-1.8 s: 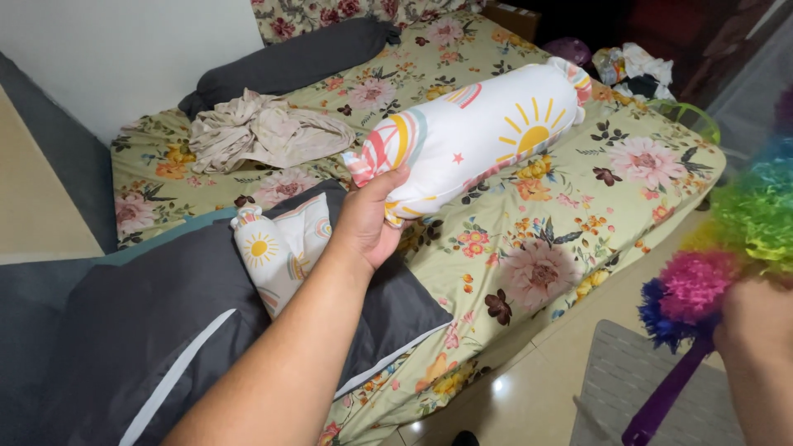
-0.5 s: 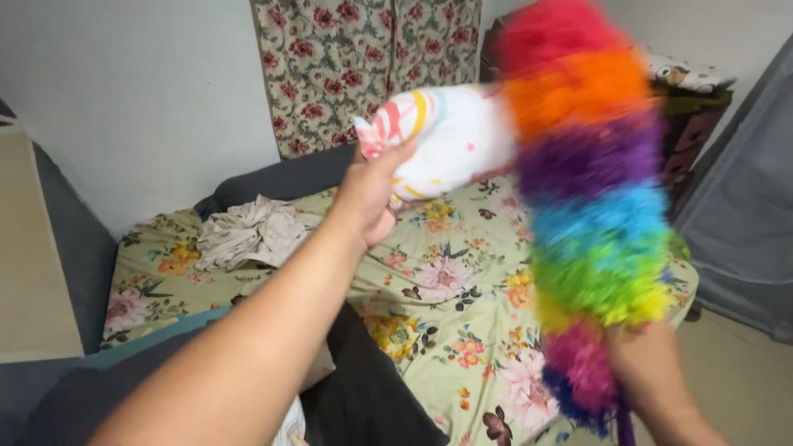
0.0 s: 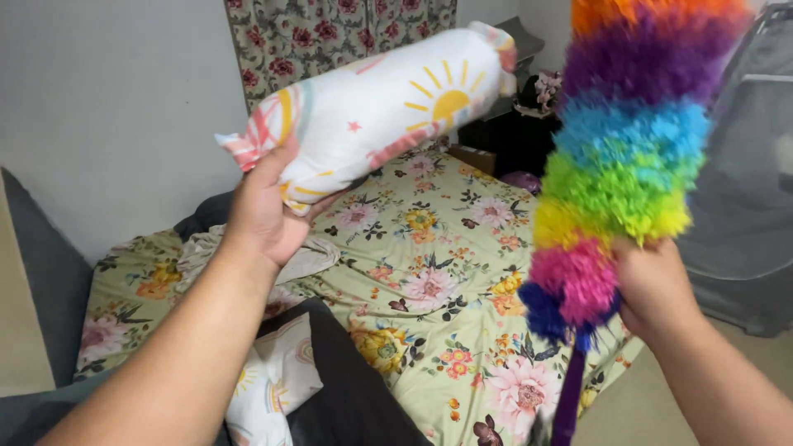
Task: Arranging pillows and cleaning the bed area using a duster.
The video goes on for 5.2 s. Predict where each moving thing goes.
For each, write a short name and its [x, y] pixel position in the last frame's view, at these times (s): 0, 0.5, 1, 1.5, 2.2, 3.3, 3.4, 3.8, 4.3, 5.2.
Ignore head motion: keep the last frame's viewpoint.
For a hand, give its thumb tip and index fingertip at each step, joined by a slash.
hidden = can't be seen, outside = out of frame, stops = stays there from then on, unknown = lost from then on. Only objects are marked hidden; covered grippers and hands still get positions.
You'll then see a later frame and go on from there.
small white bolster with sun and rainbow print: [378, 114] [364, 103] [324, 186] [345, 194] [344, 225] [314, 246] [342, 250] [332, 262] [293, 274] [296, 340]
rainbow duster with purple handle: [626, 155] [537, 109] [386, 132] [428, 157] [429, 218] [417, 309] [439, 314] [402, 320] [363, 327] [383, 336]
left hand: [291, 139]/[315, 123] [298, 154]/[317, 141] [323, 195]/[331, 181] [325, 217]/[316, 196] [327, 240]/[319, 216] [335, 258]/[327, 230] [337, 260]/[328, 232] [346, 271]/[340, 250] [323, 266]/[304, 267] [280, 348]/[281, 321]
right hand: [611, 241]/[611, 216] [519, 173]/[516, 151] [386, 196]/[416, 164] [406, 216]/[410, 196] [447, 296]/[461, 267] [423, 314]/[416, 301] [438, 312]/[440, 297] [409, 317]/[403, 292] [391, 355]/[416, 315] [421, 378]/[426, 360]

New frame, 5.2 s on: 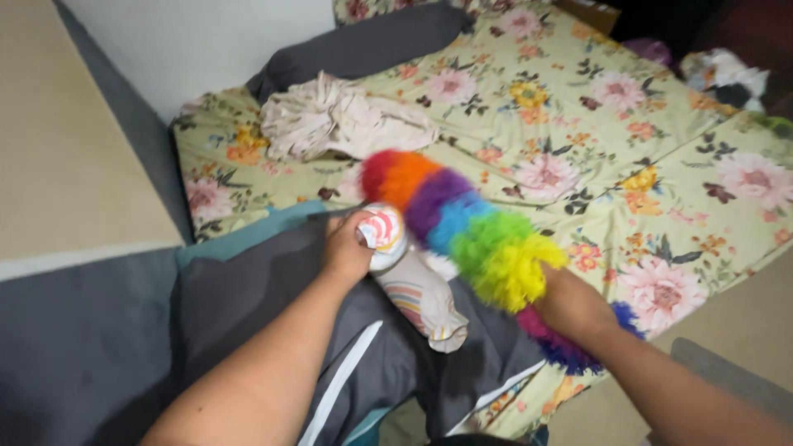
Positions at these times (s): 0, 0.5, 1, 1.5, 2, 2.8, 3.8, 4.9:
small white bolster with sun and rainbow print: [387, 238] [390, 274] [404, 246] [373, 281] [398, 250] [398, 264] [381, 254] [387, 262]
rainbow duster with purple handle: [486, 242] [467, 259] [509, 234] [501, 237] [510, 237] [501, 239] [521, 223] [439, 198]
left hand: [370, 245]/[369, 218] [368, 308]/[352, 293] [371, 293]/[351, 285] [387, 321]/[338, 300] [416, 284]/[384, 263] [430, 300]/[399, 262] [437, 280]/[409, 251] [467, 247]/[452, 228]
right hand: [533, 290]/[535, 271] [502, 303]/[502, 284] [522, 287]/[523, 274] [525, 284]/[522, 271] [531, 284]/[524, 269] [531, 291]/[522, 272] [557, 279]/[549, 266] [500, 277]/[503, 263]

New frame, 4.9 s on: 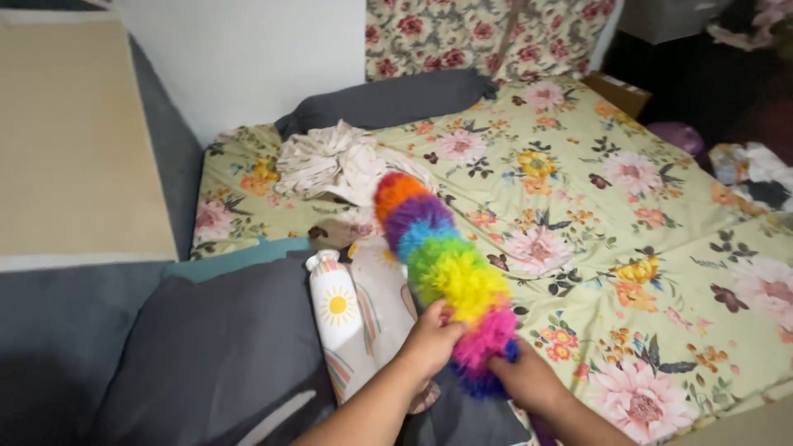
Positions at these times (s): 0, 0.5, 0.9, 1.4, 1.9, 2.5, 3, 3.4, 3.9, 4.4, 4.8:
rainbow duster with purple handle: [444, 265] [521, 257] [507, 285] [494, 312] stops
pale pinkish-white blanket: [341, 165] [341, 165] [341, 165] [341, 165] [341, 165] [370, 139] [370, 140] [380, 95] [418, 80] [579, 92] [711, 142]
left hand: [461, 322]/[451, 298] [388, 211]/[401, 214] [378, 178]/[389, 185] [384, 164]/[387, 176] [407, 188]/[389, 188] [404, 213]/[395, 207] [398, 218]/[399, 214] [411, 195]/[410, 187] [436, 219]/[431, 206] [490, 227]/[469, 203] [570, 232]/[567, 198]
right hand: [490, 360]/[498, 343] [565, 329]/[580, 309] unknown

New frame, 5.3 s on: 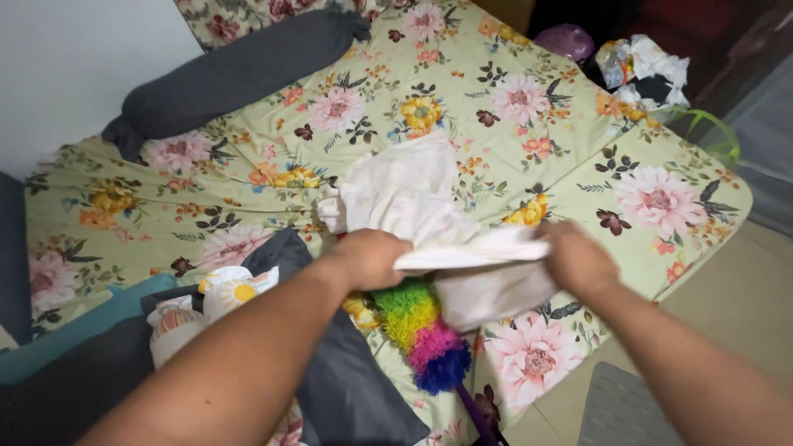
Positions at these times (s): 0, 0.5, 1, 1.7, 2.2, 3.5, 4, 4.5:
pale pinkish-white blanket: [428, 223] [470, 228] [440, 202] [600, 187] [697, 229] [625, 227] [552, 161] outside
left hand: [396, 275]/[404, 260] [318, 181]/[315, 161] [494, 230]/[472, 196] [518, 242]/[512, 239] [594, 239]/[590, 233] [567, 210]/[558, 210] [503, 148]/[504, 147] outside
right hand: [549, 254]/[535, 240] [653, 220]/[640, 216] [545, 170]/[501, 169] [723, 176]/[703, 170] outside unknown

